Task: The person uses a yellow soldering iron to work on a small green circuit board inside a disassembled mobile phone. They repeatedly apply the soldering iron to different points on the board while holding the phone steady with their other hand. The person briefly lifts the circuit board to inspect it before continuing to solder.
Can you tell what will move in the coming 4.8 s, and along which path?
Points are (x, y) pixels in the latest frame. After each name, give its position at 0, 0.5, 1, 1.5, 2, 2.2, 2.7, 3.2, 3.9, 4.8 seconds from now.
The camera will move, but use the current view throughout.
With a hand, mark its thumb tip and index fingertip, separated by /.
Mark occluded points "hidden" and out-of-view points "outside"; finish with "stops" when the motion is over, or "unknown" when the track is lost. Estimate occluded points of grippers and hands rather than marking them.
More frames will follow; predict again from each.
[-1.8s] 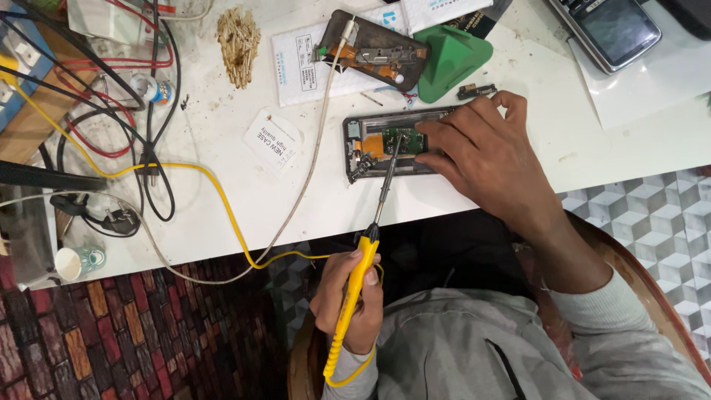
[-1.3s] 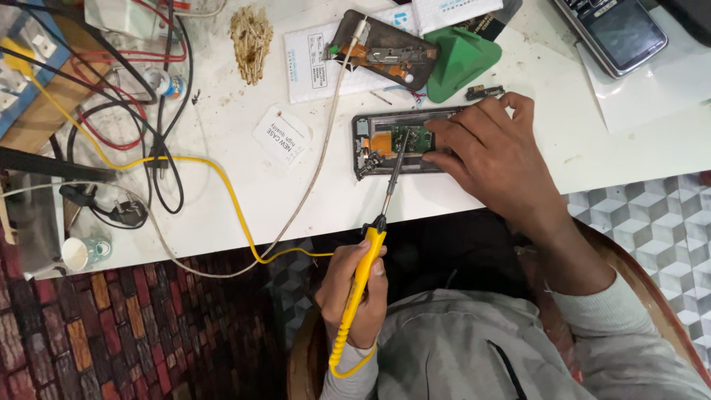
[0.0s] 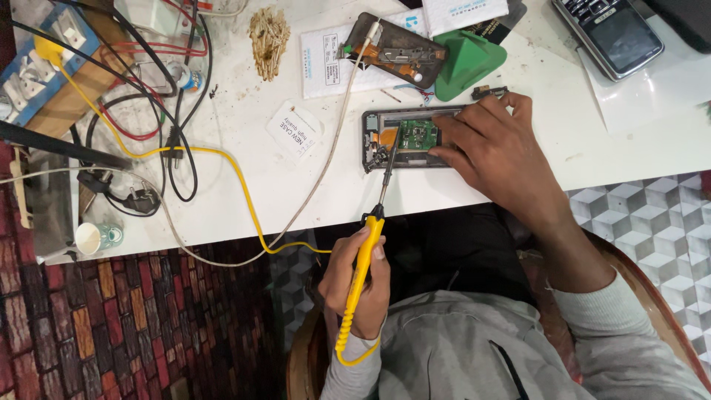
yellow soldering iron: (372, 232) (367, 236) (344, 253) (367, 261) (369, 255) (371, 255) (371, 254) (369, 255) (369, 258) (328, 260)
small green circuit board: (418, 136) (418, 131) (448, 102) (431, 124) (425, 128) (426, 125) (427, 123) (428, 123) (428, 122) (432, 115)
left hand: (374, 243)/(365, 227) (368, 248)/(359, 232) (344, 264)/(331, 248) (370, 276)/(356, 258) (372, 268)/(360, 252) (373, 268)/(361, 252) (375, 266)/(363, 251) (373, 269)/(360, 253) (373, 273)/(360, 253) (329, 275)/(316, 257)
right hand: (433, 156)/(437, 123) (433, 154)/(439, 120) (483, 119)/(470, 116) (464, 122)/(439, 150) (457, 130)/(438, 155) (459, 127)/(434, 154) (459, 127)/(437, 152) (459, 127)/(434, 151) (462, 124)/(432, 152) (450, 136)/(461, 112)

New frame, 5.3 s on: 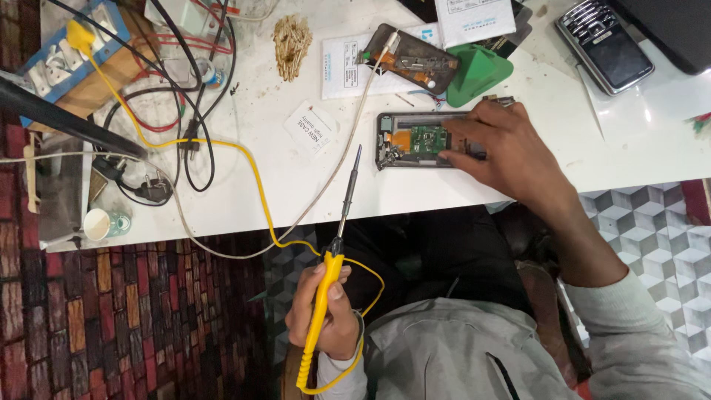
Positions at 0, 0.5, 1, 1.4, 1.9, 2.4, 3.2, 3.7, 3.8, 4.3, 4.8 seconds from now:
yellow soldering iron: (332, 266) (294, 183) (295, 137) (298, 135) (298, 127) stops
small green circuit board: (429, 139) (431, 141) (434, 144) (433, 144) (434, 140) (448, 140) (450, 147) (449, 144) (447, 143) stops
left hand: (332, 279)/(320, 262) (301, 192)/(286, 178) (301, 139)/(286, 120) (305, 135)/(289, 119) (304, 133)/(291, 114) (308, 128)/(297, 114) (304, 128)/(289, 115) (306, 131)/(291, 119) stops
right hand: (445, 161)/(447, 126) (449, 160)/(448, 129) (451, 163)/(452, 134) (450, 162)/(452, 135) (453, 158)/(452, 131) (462, 163)/(464, 133) (463, 168)/(468, 138) (462, 164)/(466, 134) (462, 163)/(466, 134) (459, 159)/(463, 127) (457, 158)/(461, 126)

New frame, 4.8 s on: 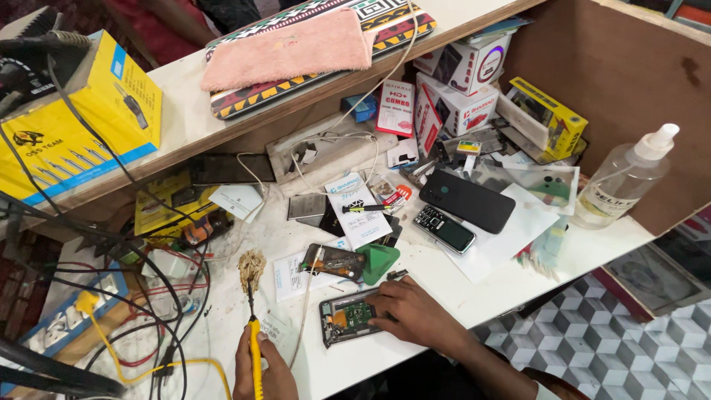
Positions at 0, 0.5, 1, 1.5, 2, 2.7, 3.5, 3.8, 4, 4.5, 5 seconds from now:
yellow soldering iron: (254, 333) (253, 333) (251, 332) (254, 331) (257, 327) (261, 324) (255, 334) (257, 333) (257, 330) (265, 325) (320, 396)
small green circuit board: (359, 314) (356, 314) (357, 311) (357, 306) (354, 306) (360, 307) (362, 311) (362, 309) (362, 307) (367, 296) (338, 303)
left hand: (261, 337)/(247, 327) (258, 337)/(244, 328) (261, 335)/(243, 327) (262, 335)/(245, 322) (265, 329)/(250, 318) (268, 328)/(255, 319) (250, 329)/(245, 324) (255, 330)/(245, 322) (256, 332)/(246, 325) (270, 336)/(260, 327) outside/(311, 394)
right hand: (371, 326)/(368, 303) (370, 327)/(367, 304) (372, 322)/(367, 302) (372, 318)/(367, 295) (371, 317)/(364, 293) (372, 317)/(369, 298) (375, 323)/(372, 300) (375, 321)/(372, 299) (375, 318)/(372, 296) (382, 309)/(382, 299) (353, 315)/(348, 292)

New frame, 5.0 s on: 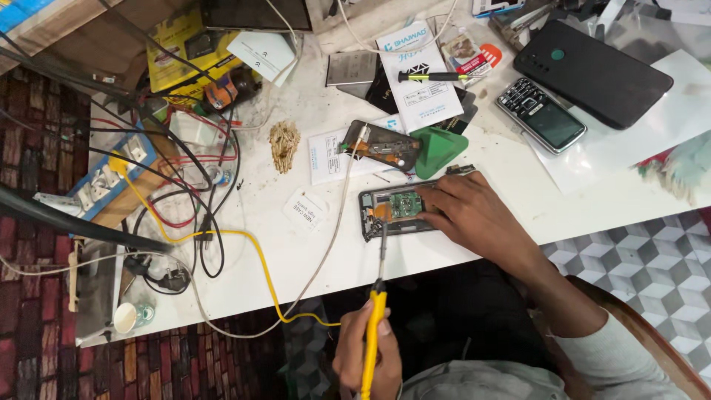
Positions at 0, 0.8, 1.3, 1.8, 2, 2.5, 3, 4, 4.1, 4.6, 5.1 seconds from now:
yellow soldering iron: (378, 306) (388, 297) (386, 298) (382, 290) (380, 275) hidden hidden (368, 307) (377, 303) (381, 297) (383, 296)
small green circuit board: (405, 204) (404, 209) (403, 209) (411, 205) (418, 203) (407, 218) (412, 213) (396, 215) stops
left hand: (379, 319)/(369, 302) (389, 307)/(380, 290) (388, 307)/(379, 290) (382, 297)/(374, 285) (378, 261)/(371, 251) unknown
right hand: (423, 221)/(419, 192) (419, 227)/(419, 195) (417, 227)/(417, 197) (423, 223)/(425, 195) (429, 222)/(432, 193) (421, 235)/(423, 209) (427, 230)/(427, 207) (413, 231)/(409, 205) stops

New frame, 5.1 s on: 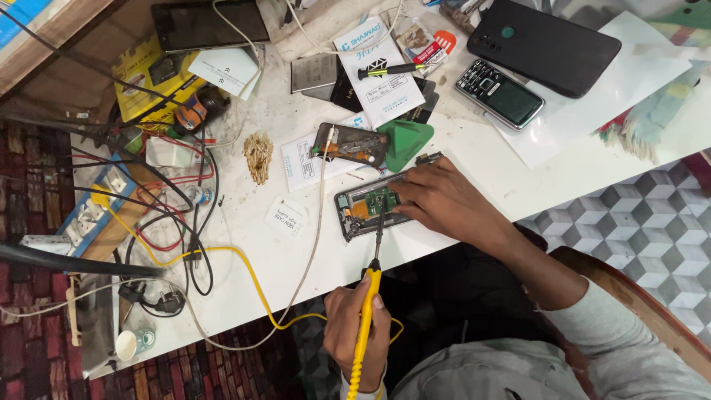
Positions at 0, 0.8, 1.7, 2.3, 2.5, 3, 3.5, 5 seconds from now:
yellow soldering iron: (373, 281) (371, 283) (372, 281) (370, 282) (371, 280) (365, 286) (355, 290) (357, 291)
left hand: (373, 292)/(363, 278) (372, 294)/(363, 278) (373, 294)/(363, 277) (371, 294)/(362, 278) (370, 292)/(361, 276) (365, 298)/(356, 280) (354, 302)/(347, 284) (357, 301)/(350, 285)

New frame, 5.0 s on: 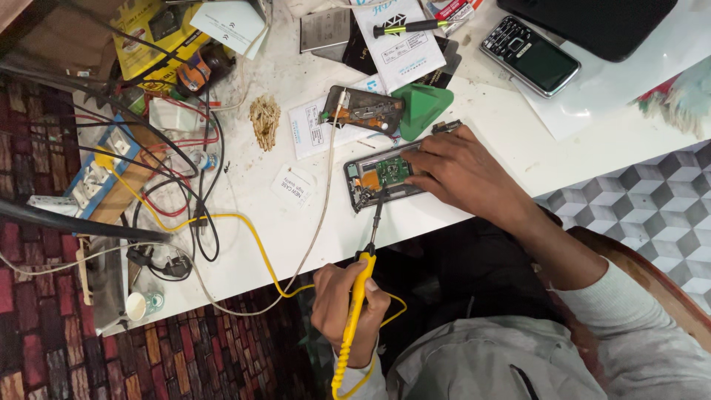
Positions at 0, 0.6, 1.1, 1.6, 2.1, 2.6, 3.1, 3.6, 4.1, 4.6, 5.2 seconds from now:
left hand: (366, 276)/(359, 259) (370, 277)/(361, 259) (375, 278)/(367, 260) (376, 276)/(369, 259) (379, 274)/(372, 257) (373, 271)/(368, 254) stops

